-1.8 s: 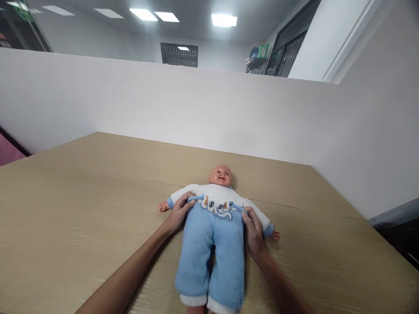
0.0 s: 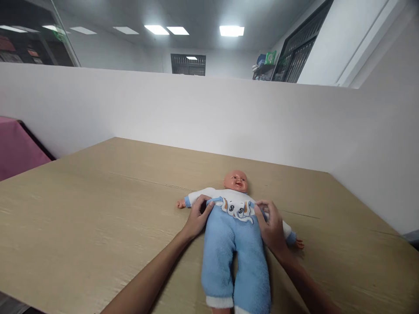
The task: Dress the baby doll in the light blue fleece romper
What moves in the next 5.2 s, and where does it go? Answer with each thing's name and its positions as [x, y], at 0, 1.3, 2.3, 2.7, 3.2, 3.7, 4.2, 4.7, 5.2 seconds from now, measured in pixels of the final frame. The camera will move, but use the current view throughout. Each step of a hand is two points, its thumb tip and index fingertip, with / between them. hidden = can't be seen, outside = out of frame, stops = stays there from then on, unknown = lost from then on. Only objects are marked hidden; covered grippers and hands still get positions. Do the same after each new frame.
light blue fleece romper: [236, 246] [232, 246] [228, 239] stops
left hand: [213, 202]/[213, 204] [200, 206]/[203, 203] [213, 186]/[211, 188] unknown
right hand: [255, 206]/[255, 205] [217, 192]/[211, 189] [227, 193]/[230, 196] [229, 194]/[232, 197] [231, 194]/[234, 196] [232, 195]/[236, 197] [227, 194]/[235, 197] [226, 199]/[235, 202] [264, 221]/[268, 209]

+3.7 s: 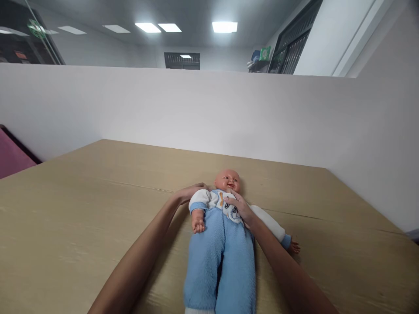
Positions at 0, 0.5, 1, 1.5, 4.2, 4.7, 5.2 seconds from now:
right hand: [223, 198]/[229, 199] [218, 197]/[227, 200] [218, 202]/[227, 206] [260, 225]/[264, 212] unknown

